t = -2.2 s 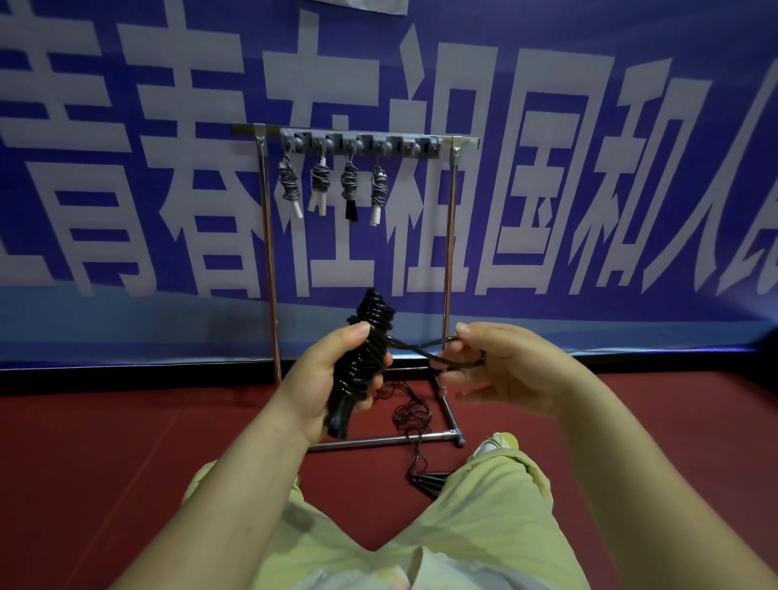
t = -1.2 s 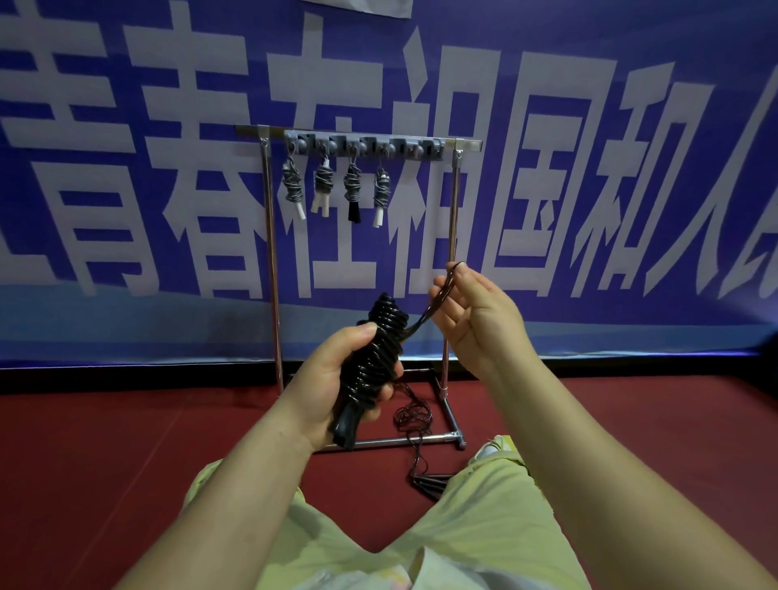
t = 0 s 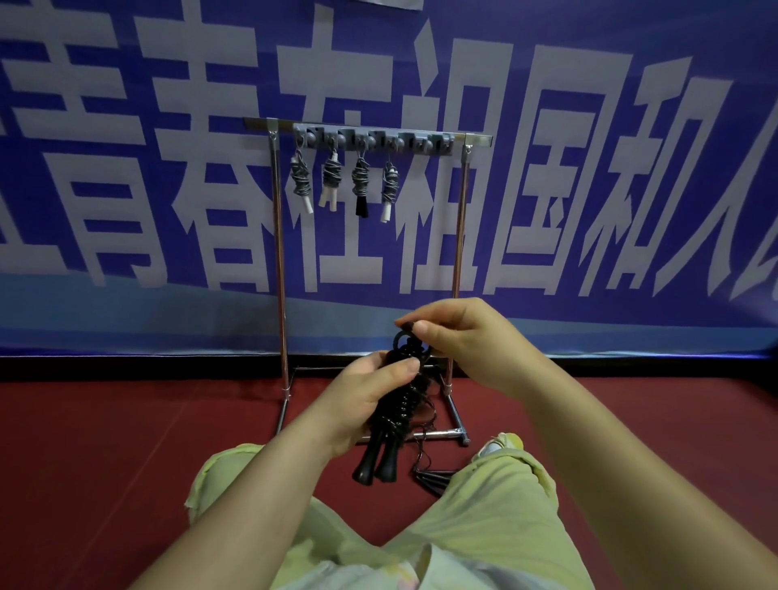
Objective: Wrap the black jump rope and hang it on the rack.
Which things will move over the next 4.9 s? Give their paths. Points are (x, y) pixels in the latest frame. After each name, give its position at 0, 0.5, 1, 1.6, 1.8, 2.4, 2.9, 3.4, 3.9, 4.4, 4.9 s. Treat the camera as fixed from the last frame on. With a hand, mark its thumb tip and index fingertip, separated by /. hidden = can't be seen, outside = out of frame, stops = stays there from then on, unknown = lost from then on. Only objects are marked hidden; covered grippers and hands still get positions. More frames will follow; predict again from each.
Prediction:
black jump rope: (396, 401) (381, 401) (382, 411) (373, 403) (370, 386) (372, 398) (370, 385) (368, 389) (370, 387) (372, 387) (387, 379)
left hand: (421, 367)/(423, 363) (394, 365)/(411, 362) (404, 379)/(413, 356) (396, 363)/(407, 347) (384, 350)/(392, 336) (386, 360)/(394, 349) (389, 356)/(387, 345) (390, 350)/(386, 334) (395, 349)/(392, 335) (400, 352)/(396, 331) (413, 347)/(411, 325)
right hand: (407, 321)/(389, 322) (424, 339)/(413, 319) (410, 363)/(423, 368) (398, 356)/(399, 347) (405, 338)/(404, 331) (395, 343)/(396, 350) (385, 342)/(390, 338) (406, 343)/(395, 332) (405, 335)/(401, 328) (396, 321)/(400, 331) (407, 314)/(405, 319)

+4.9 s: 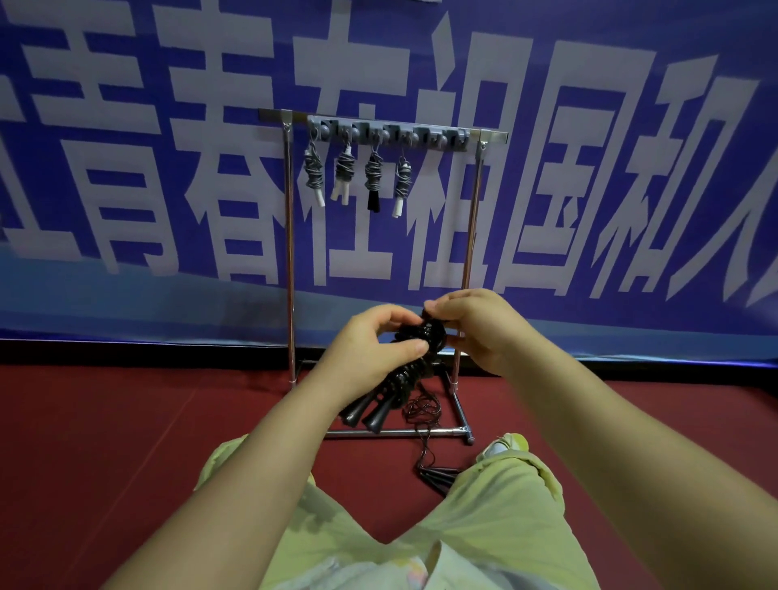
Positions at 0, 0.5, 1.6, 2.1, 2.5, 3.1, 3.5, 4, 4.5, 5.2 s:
black jump rope: (399, 375) (421, 252) (430, 158) (425, 157) (426, 164) hidden hidden hidden hidden hidden
black jump rope: (422, 418) (422, 418) (422, 418) (422, 418) (422, 418) (422, 418) (422, 418) (422, 425) (411, 445) (393, 445)
black jump rope: hidden hidden hidden hidden hidden hidden (431, 441) (427, 481) (404, 469) (389, 474)
left hand: (426, 343)/(426, 321) (424, 227)/(432, 218) (431, 145)/(431, 172) (423, 140)/(427, 168) (416, 160)/(418, 180) (399, 327)/(399, 337) (404, 426)/(405, 437) (393, 467)/(396, 480) (383, 461)/(388, 478) (380, 460)/(382, 455)
right hand: (420, 309)/(419, 315) (431, 187)/(438, 195) (446, 140)/(442, 140) (438, 140)/(438, 142) (434, 160)/(445, 155) (411, 337)/(410, 339) (428, 450)/(427, 453) (423, 485)/(429, 479) (402, 465)/(399, 471) (398, 437)/(397, 444)

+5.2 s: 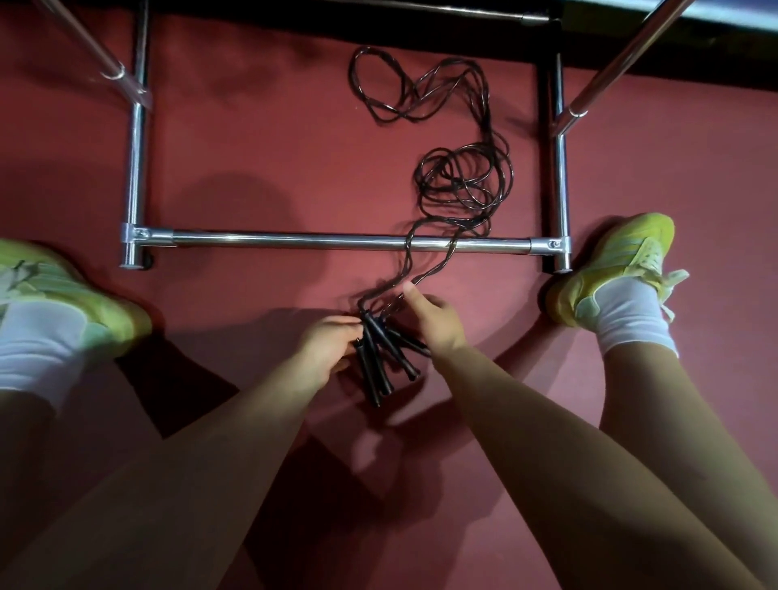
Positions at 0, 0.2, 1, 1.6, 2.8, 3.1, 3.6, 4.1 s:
black jump rope: (377, 365) (379, 364) (429, 356) (358, 368) (423, 399) stops
left hand: (361, 329)/(364, 323) (350, 312)/(354, 318) (348, 238)/(438, 266) (213, 358)/(248, 300) unknown
right hand: (405, 289)/(401, 300) (404, 285)/(400, 287) (756, 250)/(746, 321) unknown

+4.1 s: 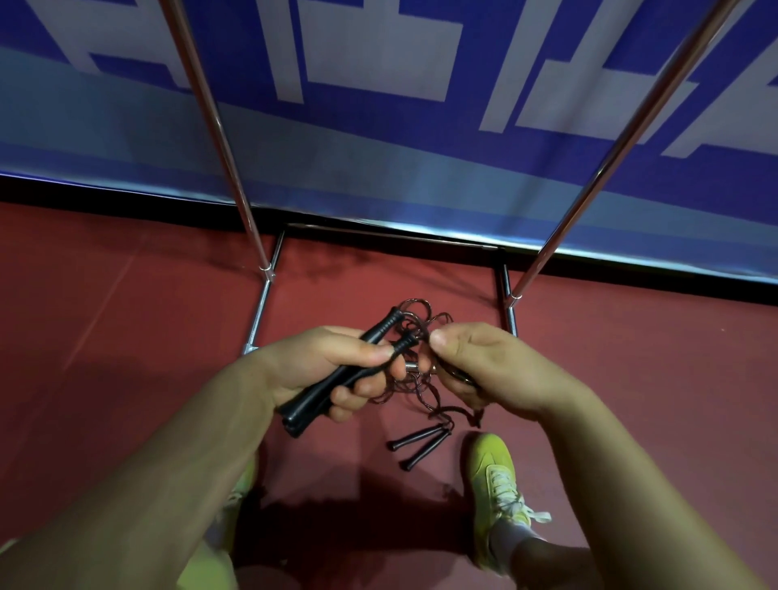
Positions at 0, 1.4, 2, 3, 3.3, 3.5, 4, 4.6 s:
black jump rope: (359, 369) (345, 398) (341, 340) (379, 365) (373, 369) (374, 367) (367, 356) (387, 369)
left hand: (392, 355)/(405, 376) (388, 403)/(381, 413) (372, 317)/(412, 306) (423, 373)/(438, 372) (417, 348)/(421, 347) (413, 343)/(418, 336) (396, 309)/(399, 323) (413, 379)/(413, 370)
right hand: (426, 326)/(421, 370) (418, 358)/(410, 377) (402, 324)/(412, 363) (433, 317)/(430, 346) (418, 322)/(417, 344) (417, 321)/(431, 347) (397, 308)/(421, 356) (419, 366)/(424, 366)

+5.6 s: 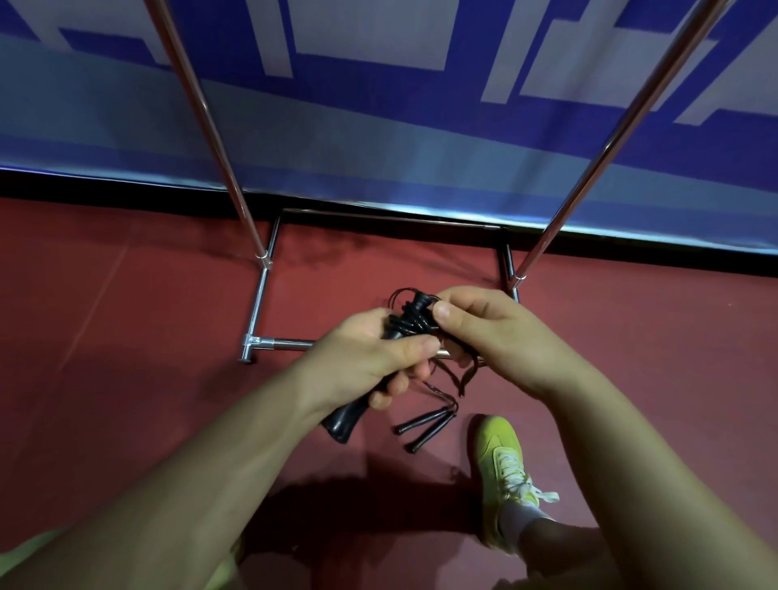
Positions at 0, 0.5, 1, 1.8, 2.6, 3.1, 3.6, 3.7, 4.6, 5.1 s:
black jump rope: (399, 341) (404, 340) (412, 309) (418, 319) (402, 325) (410, 311) (414, 307) (415, 309) (388, 338) (400, 312)
left hand: (444, 346)/(425, 345) (413, 317)/(426, 367) (397, 306)/(382, 349) (395, 296)/(431, 374) (398, 304)/(394, 370) (388, 313)/(370, 350) (388, 292)/(376, 339) (387, 298)/(370, 341) (400, 346)/(402, 376) (401, 332)/(398, 354)
right hand: (430, 306)/(427, 330) (443, 283)/(440, 319) (431, 296)/(419, 352) (450, 280)/(429, 298) (420, 300)/(402, 330) (419, 303)/(412, 352) (424, 284)/(401, 336) (422, 289)/(405, 346) (408, 314)/(391, 327) (411, 297)/(419, 359)

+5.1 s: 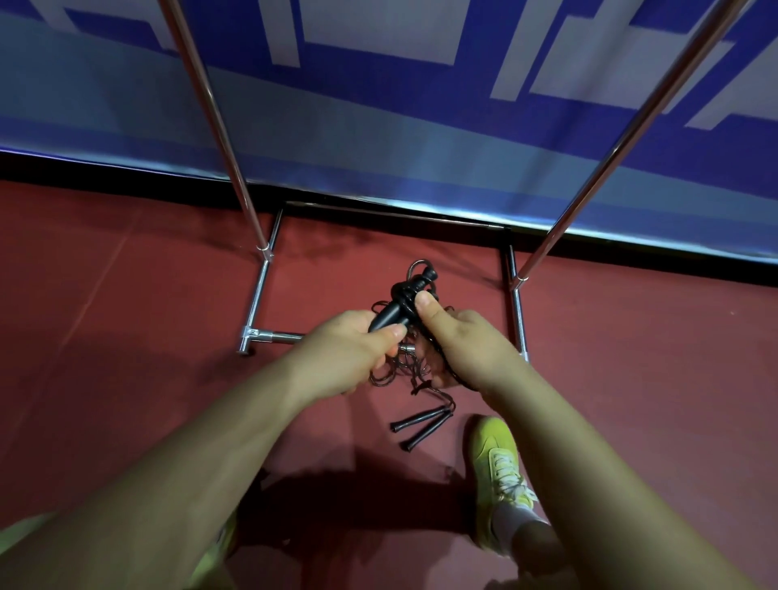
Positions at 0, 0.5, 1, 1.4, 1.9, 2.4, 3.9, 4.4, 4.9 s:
black jump rope: (401, 308) (376, 315) (443, 425) (428, 346) (396, 307) (405, 304) (404, 300) (401, 301) (403, 313)
left hand: (401, 328)/(397, 350) (379, 323)/(374, 344) (435, 444)/(420, 456) (433, 374)/(422, 397) (376, 275)/(393, 333) (389, 294)/(390, 340) (400, 285)/(398, 350) (391, 309)/(369, 335) (382, 282)/(414, 359)
right hand: (413, 292)/(418, 356) (400, 338)/(410, 350) (420, 382)/(442, 394) (489, 265)/(403, 328) (419, 295)/(424, 347) (409, 297)/(408, 340) (415, 290)/(421, 310) (401, 300)/(397, 314) (416, 294)/(422, 275)

